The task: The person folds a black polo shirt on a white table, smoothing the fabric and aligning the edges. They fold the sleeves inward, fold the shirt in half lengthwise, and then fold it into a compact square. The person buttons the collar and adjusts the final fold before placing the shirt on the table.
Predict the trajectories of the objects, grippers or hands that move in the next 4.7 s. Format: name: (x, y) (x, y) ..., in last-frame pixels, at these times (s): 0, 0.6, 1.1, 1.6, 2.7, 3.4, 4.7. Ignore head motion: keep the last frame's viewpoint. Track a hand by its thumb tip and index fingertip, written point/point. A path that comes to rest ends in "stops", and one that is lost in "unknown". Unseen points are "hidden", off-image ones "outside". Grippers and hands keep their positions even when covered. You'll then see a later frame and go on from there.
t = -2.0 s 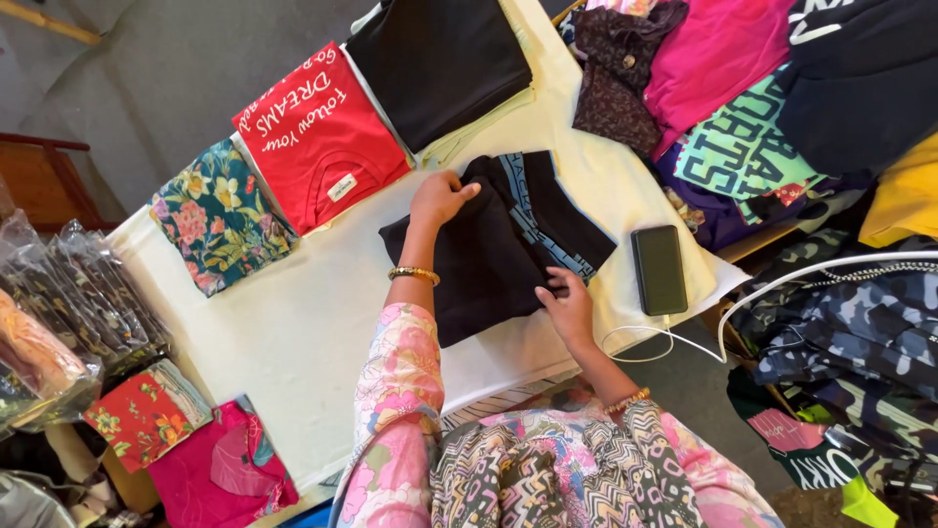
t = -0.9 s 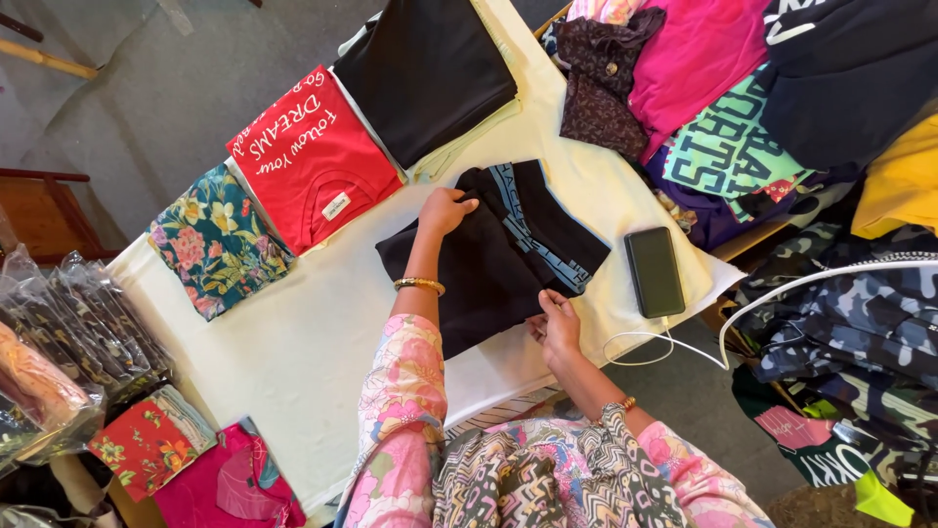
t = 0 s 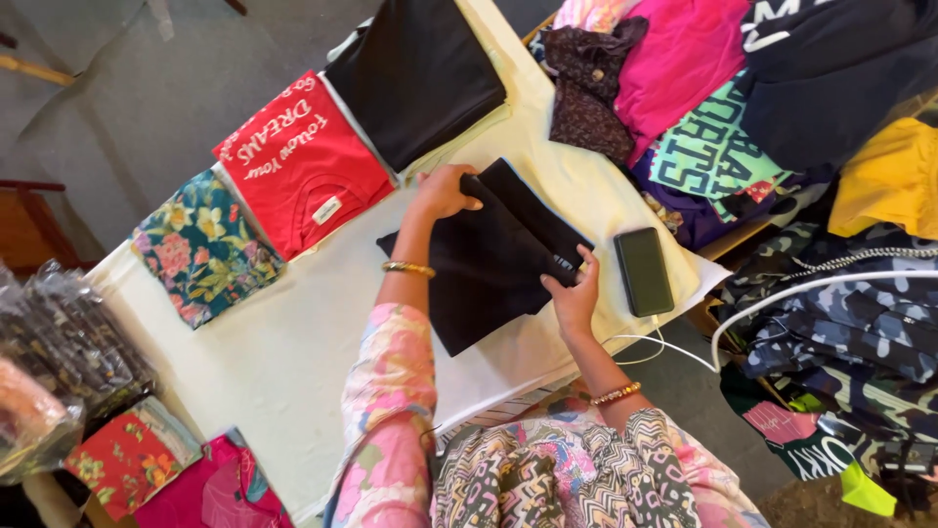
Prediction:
black polo shirt with light blue trim: (491, 257) (427, 256) (431, 298) (434, 293) (424, 302) (429, 299) (435, 295)
left hand: (477, 209)/(473, 176) (382, 342)/(382, 332) (390, 349)/(378, 338) (382, 341)/(381, 342) (434, 353)/(424, 327) (447, 320)/(429, 305) (439, 301)/(439, 305)
right hand: (541, 278)/(580, 246) (536, 296)/(527, 293) (509, 307)/(512, 287) (503, 288)/(512, 288) (474, 339)/(463, 325) (443, 308)/(438, 298) (438, 303)/(440, 302)

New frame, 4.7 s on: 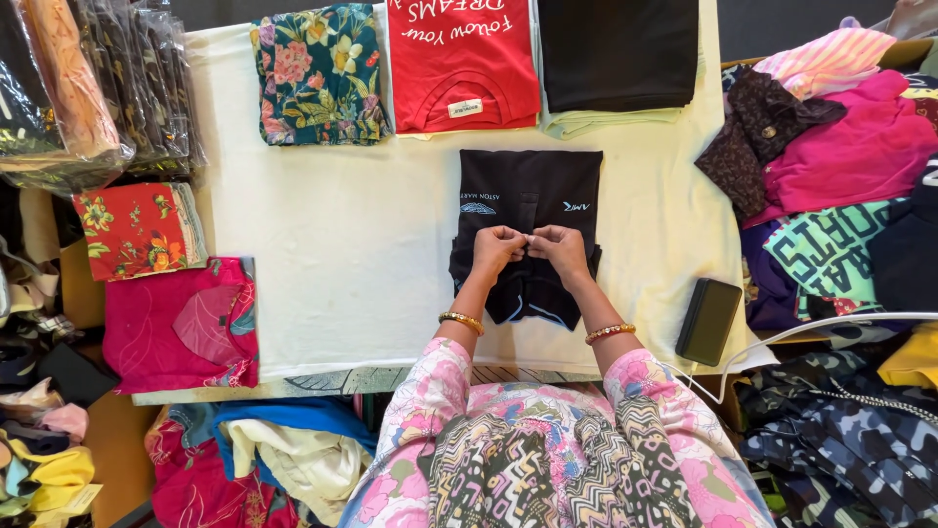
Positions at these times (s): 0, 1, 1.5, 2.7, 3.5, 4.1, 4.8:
left hand: (526, 234)/(523, 238) (526, 237)/(524, 233) (525, 232)/(522, 231) (521, 238)/(519, 230) (524, 268)/(518, 264) stops
right hand: (530, 235)/(530, 235) (535, 232)/(532, 231) (536, 232)/(540, 228) (542, 249)/(543, 246) (530, 270)/(532, 268) (532, 271)/(531, 268) (533, 265)/(538, 259)

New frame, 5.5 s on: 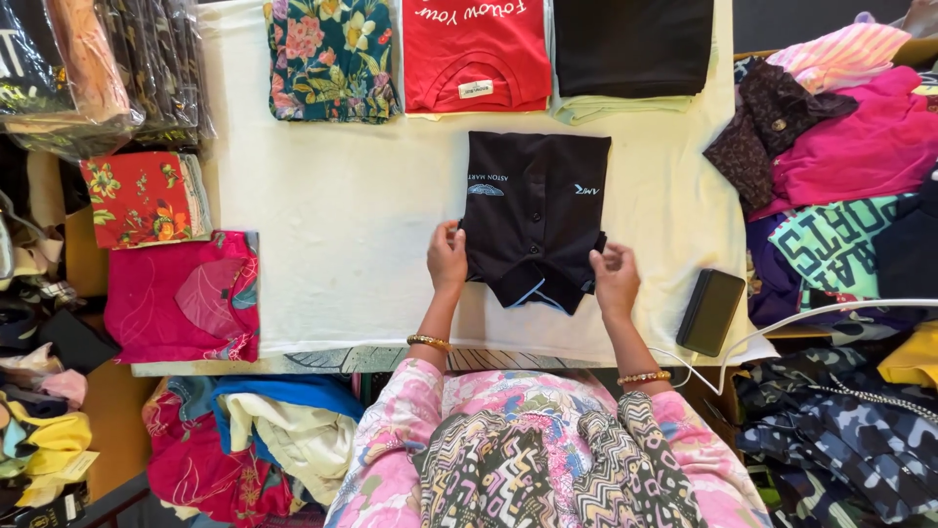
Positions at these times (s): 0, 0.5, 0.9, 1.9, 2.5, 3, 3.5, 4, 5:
black polo shirt with light blue trim: (536, 217) (537, 215) (542, 221) (548, 223) (545, 214) (545, 200) (546, 228) (540, 234) (534, 228)
left hand: (461, 230)/(457, 224) (466, 239)/(463, 252) (468, 204)/(472, 209) (480, 159)/(477, 169) (487, 133)/(476, 146) (470, 249)/(462, 240) (540, 326)/(544, 294) (512, 304)/(506, 301) (508, 299)/(498, 286)
right hand: (596, 249)/(611, 243) (599, 253)/(599, 259) (618, 209)/(616, 212) (618, 179)/(617, 181) (619, 137)/(623, 142) (611, 260)/(623, 250) (554, 314)/(565, 283) (534, 288)/(531, 282) (527, 263)/(532, 259)

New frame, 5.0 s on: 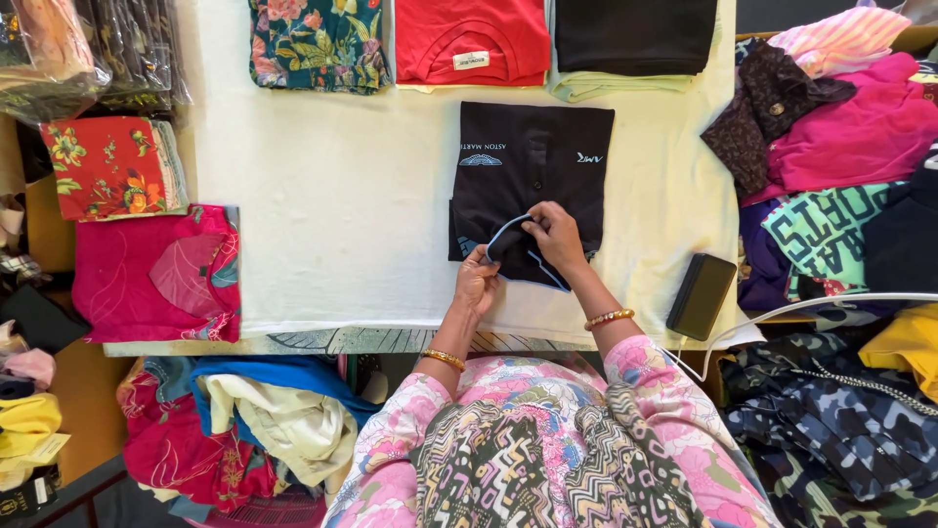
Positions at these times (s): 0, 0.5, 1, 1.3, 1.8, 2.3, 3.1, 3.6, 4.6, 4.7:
left hand: (501, 261)/(492, 248) (487, 249)/(481, 246) (535, 278)/(542, 263) (523, 262)/(532, 248) (522, 268)/(526, 263) (519, 261)/(527, 254) (514, 254)/(497, 234) (466, 236)/(456, 229) (477, 239)/(458, 238) (481, 240)/(469, 246)
right hand: (522, 225)/(526, 221) (550, 266)/(551, 240) (581, 243)/(578, 245) (595, 231)/(591, 235) (596, 237)/(608, 218) (561, 276)/(596, 245) (605, 263)/(624, 242) (621, 246)/(624, 238) (587, 252)/(594, 238) (586, 251)/(590, 240)

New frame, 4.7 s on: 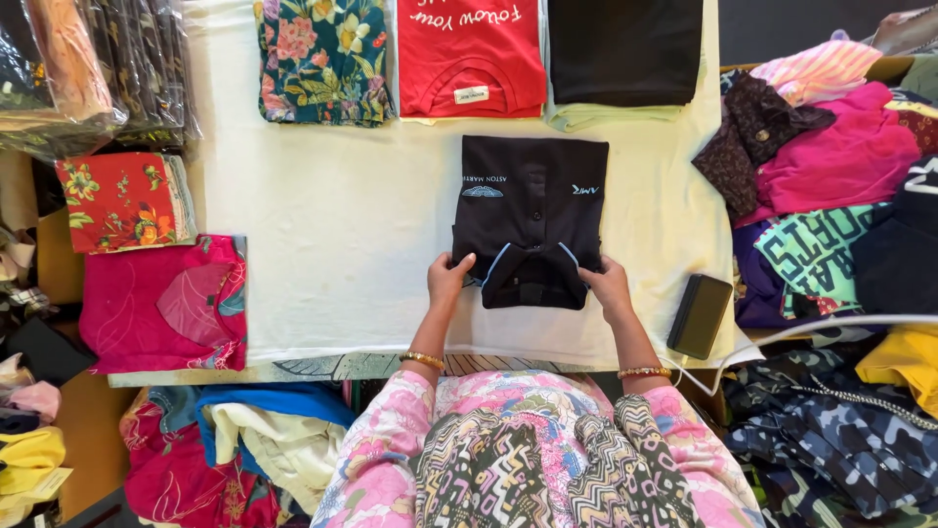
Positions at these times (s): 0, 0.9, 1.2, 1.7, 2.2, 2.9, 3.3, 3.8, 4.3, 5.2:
black polo shirt with light blue trim: (531, 220) (517, 216) (492, 222) (505, 227) (501, 260) (496, 258) (491, 257) (488, 210) stops
left hand: (476, 260)/(465, 265) (501, 84)/(492, 61) (404, 237)/(393, 233) (478, 250)/(459, 235) (418, 227)/(422, 219) (432, 226)/(425, 221) (424, 229)/(397, 220) (426, 191)/(405, 177) (431, 265)/(440, 268) (436, 279)/(433, 284)
right hand: (578, 268)/(581, 258) (471, 362)/(461, 345) (554, 217)/(565, 202) (573, 244)/(578, 231) (553, 189)/(553, 181) (543, 202)/(554, 186) (538, 205)/(556, 181) (556, 171)/(574, 151) (569, 246)/(565, 252) (566, 266)/(566, 263)

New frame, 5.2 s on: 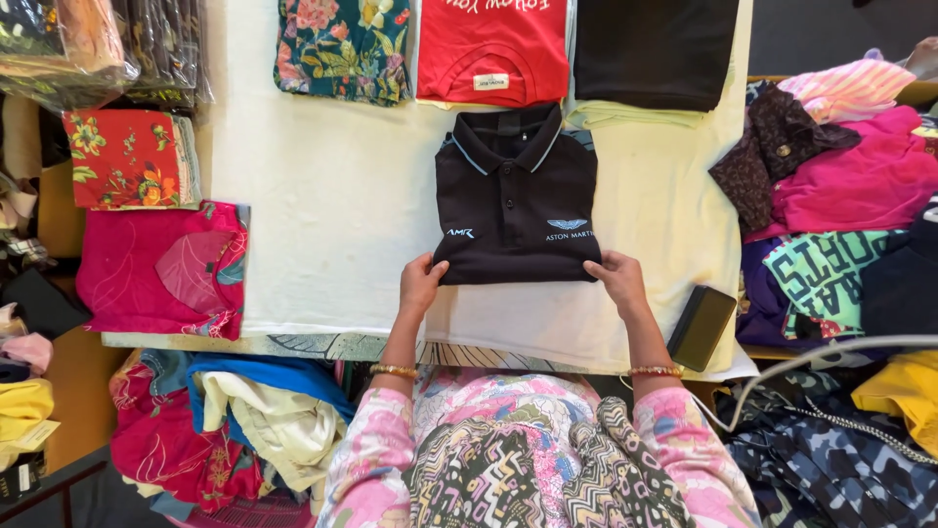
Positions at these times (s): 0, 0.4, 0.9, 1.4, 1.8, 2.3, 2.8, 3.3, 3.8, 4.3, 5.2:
left hand: (449, 265)/(445, 269) (450, 265)/(454, 264) (459, 270)/(461, 269) (455, 274)/(451, 265) (449, 278)/(448, 274) (453, 210)/(439, 198) (471, 162)/(455, 145) (475, 167)/(463, 156) (475, 152)/(469, 150) (468, 154)/(463, 135) (453, 155)/(449, 150)
right hand: (583, 263)/(583, 260) (593, 263)/(586, 264) (581, 266)/(576, 268) (582, 269)/(580, 267) (580, 278)/(582, 276) (588, 228)/(595, 214) (578, 161)/(594, 143) (583, 163)/(592, 152) (589, 149)/(593, 143) (588, 148)/(594, 146) (585, 159)/(597, 144)

